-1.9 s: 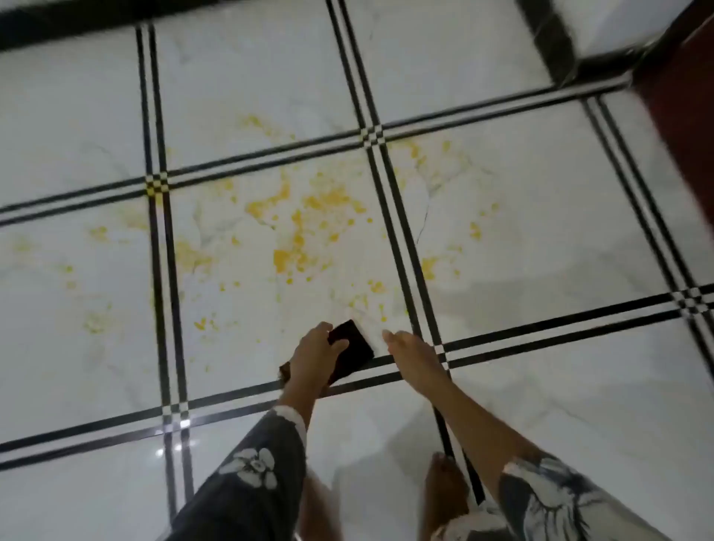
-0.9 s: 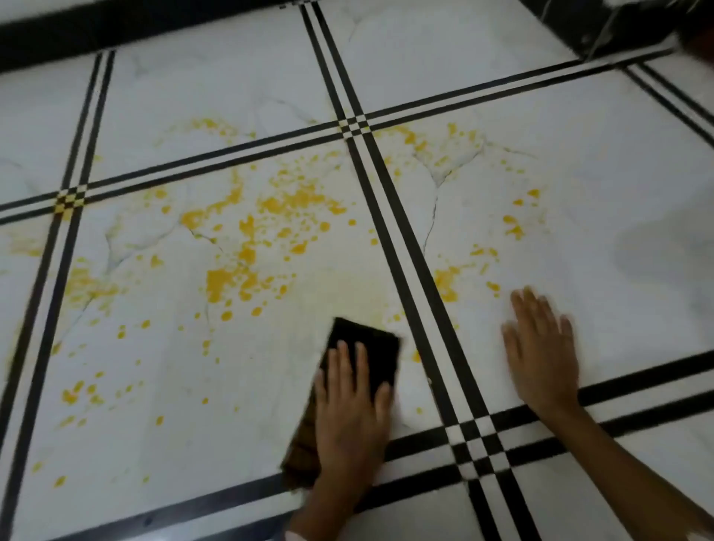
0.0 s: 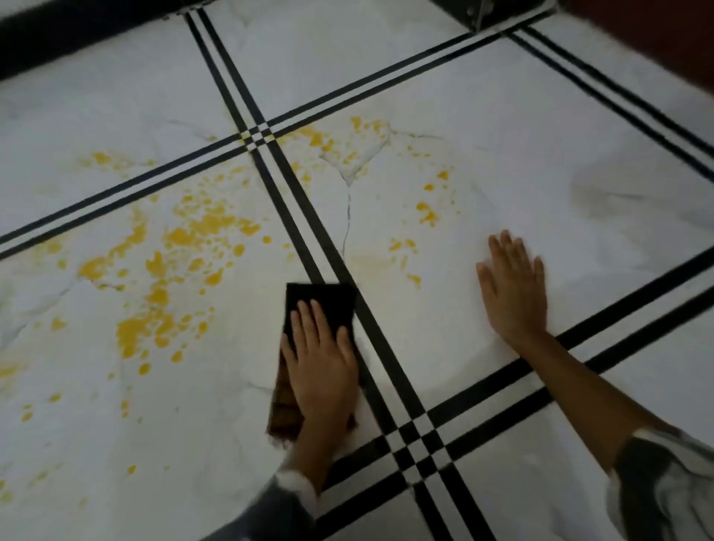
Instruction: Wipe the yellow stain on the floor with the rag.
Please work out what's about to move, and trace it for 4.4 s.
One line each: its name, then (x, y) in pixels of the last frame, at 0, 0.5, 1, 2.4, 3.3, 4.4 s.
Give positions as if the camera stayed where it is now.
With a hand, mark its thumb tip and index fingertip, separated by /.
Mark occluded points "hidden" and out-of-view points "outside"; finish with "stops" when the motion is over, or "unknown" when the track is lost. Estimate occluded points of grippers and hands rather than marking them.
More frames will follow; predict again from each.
dark brown checked rag: (316, 359) (351, 287) (350, 258) (343, 189) (319, 141) (219, 173)
left hand: (341, 330)/(312, 305) (380, 263)/(356, 243) (376, 233)/(351, 214) (364, 165)/(339, 152) (335, 117)/(316, 105) (232, 149)/(214, 137)
right hand: (483, 264)/(495, 236) (494, 204)/(506, 180) (492, 205)/(504, 182) (429, 144)/(434, 124) (429, 141)/(435, 125) (316, 131)/(323, 109)

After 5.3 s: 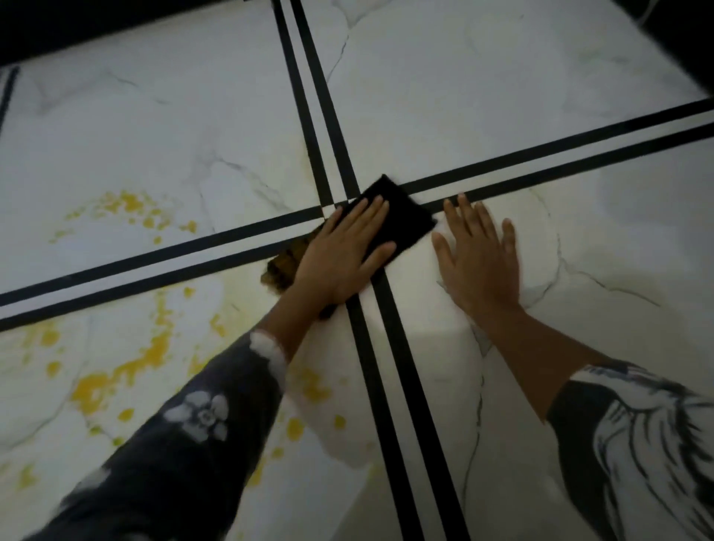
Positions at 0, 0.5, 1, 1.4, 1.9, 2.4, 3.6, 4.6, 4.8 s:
dark brown checked rag: (355, 245) (389, 398) outside outside outside outside (293, 382) (249, 359) (202, 439)
left hand: (389, 241)/(383, 200) (451, 405)/(449, 347) outside/(385, 496) outside outside/(173, 537) (237, 534)/(231, 475) (122, 492)/(80, 458) (94, 450)/(37, 437) (92, 450)/(37, 435)
right hand: (439, 235)/(453, 197) (459, 274)/(466, 239) (431, 411)/(435, 363) (291, 465)/(304, 405) (277, 488)/(303, 414) (317, 454)/(333, 396) (237, 365)/(254, 312) (192, 352)/(203, 301) (138, 445)/(138, 384)

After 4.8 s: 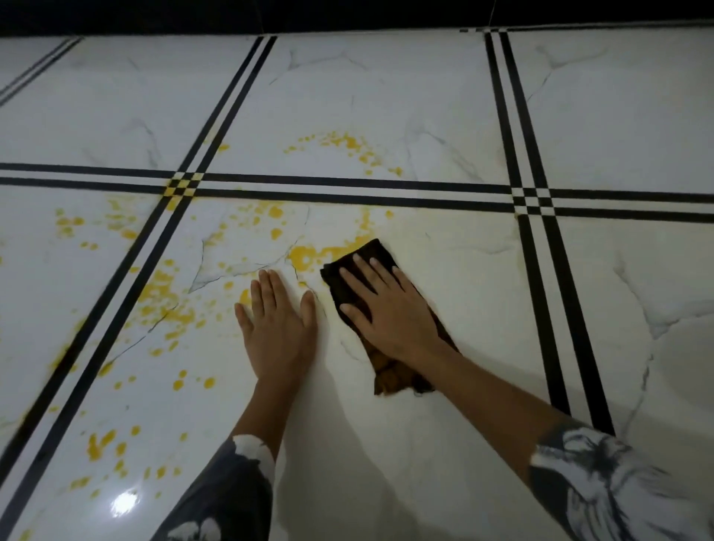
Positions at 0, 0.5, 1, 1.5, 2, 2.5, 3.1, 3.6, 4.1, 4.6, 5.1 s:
dark brown checked rag: (385, 318) (385, 261) (364, 277) (358, 290) (310, 246) (340, 184) (332, 180) (321, 178) (317, 169) (324, 166) (348, 193)
left hand: (305, 293)/(265, 270) (306, 291)/(258, 269) (306, 289)/(259, 268) (315, 261)/(278, 241) (326, 206)/(296, 189) (368, 160)/(351, 139) (361, 155)/(346, 134) (337, 145)/(307, 130) (350, 145)/(349, 126) (352, 136)/(345, 119) (375, 162)/(366, 142)
right hand: (346, 300)/(348, 260) (351, 236)/(363, 208) (327, 260)/(329, 228) (355, 237)/(353, 216) (450, 211)/(463, 185) (451, 210)/(464, 182) (448, 204)/(461, 182) (404, 168)/(417, 143) (402, 158)/(417, 140) (402, 160)/(417, 141) (471, 178)/(490, 161)

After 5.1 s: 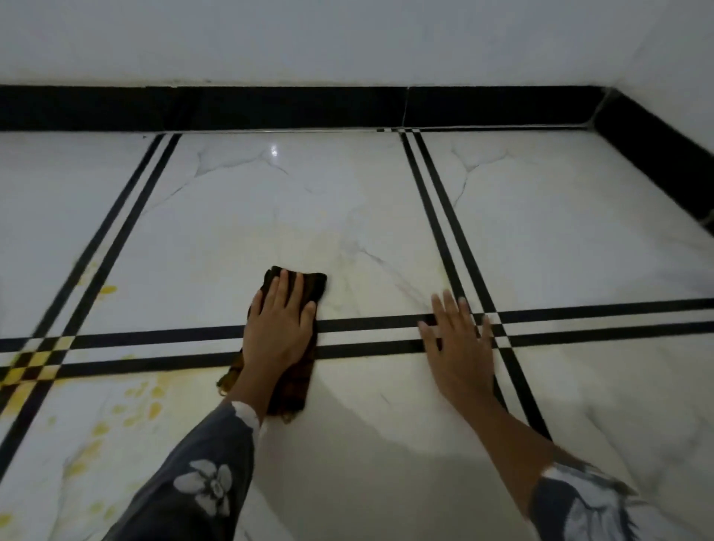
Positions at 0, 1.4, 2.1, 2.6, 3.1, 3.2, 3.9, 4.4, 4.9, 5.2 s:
dark brown checked rag: (281, 340) (239, 516) outside outside outside outside outside outside (178, 478) (193, 395)
left hand: (311, 303)/(297, 272) (282, 459)/(241, 420) outside outside outside outside outside/(152, 535) (201, 519)/(200, 440) (231, 455)/(228, 391) (244, 371)/(216, 324)
right hand: (424, 324)/(437, 291) (368, 443)/(374, 398) outside outside outside outside (282, 450)/(299, 395) (280, 438)/(298, 384) stops

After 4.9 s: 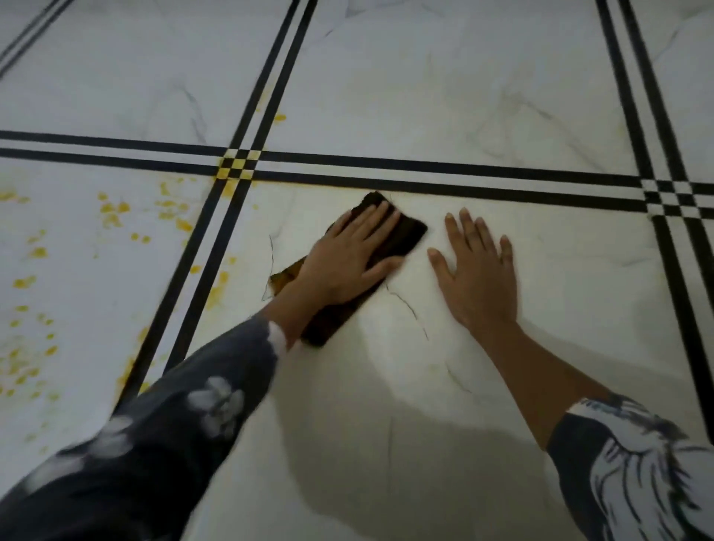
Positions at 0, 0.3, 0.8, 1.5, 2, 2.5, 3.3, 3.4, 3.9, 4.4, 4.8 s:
dark brown checked rag: (348, 268) (355, 212) (397, 344) (289, 480) (267, 437) (223, 441) (205, 485) (200, 476) (73, 500) (112, 495) (179, 400)
left hand: (397, 254)/(394, 207) (406, 195)/(379, 154) (469, 365)/(466, 294) (118, 405)/(196, 388) (42, 485)/(8, 456) (39, 485)/(3, 455) (18, 485)/outside outside outside outside outside
right hand: (436, 250)/(455, 211) (436, 250)/(455, 210) (502, 332)/(513, 294) (356, 366)/(377, 314) (229, 418)/(263, 362) (218, 420)/(192, 381) (127, 482)/(179, 393) (119, 486)/(167, 425) (16, 530)/(45, 483) (57, 519)/(76, 472) (145, 409)/(146, 355)

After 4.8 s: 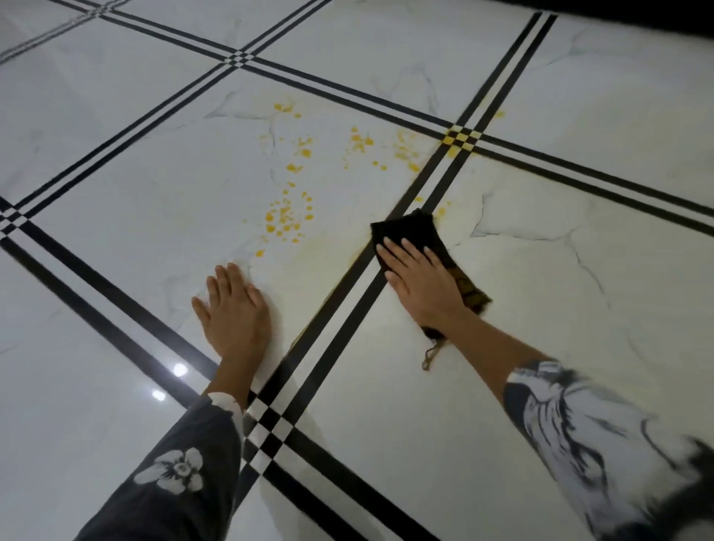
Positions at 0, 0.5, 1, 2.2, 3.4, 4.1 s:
dark brown checked rag: (427, 271) (472, 227) (500, 182) hidden hidden (251, 187)
left hand: (246, 287)/(226, 264) (403, 252)/(385, 224) (453, 220)/(507, 275) unknown
right hand: (390, 272)/(382, 242) (435, 218)/(439, 197) (539, 146)/(479, 153) unknown

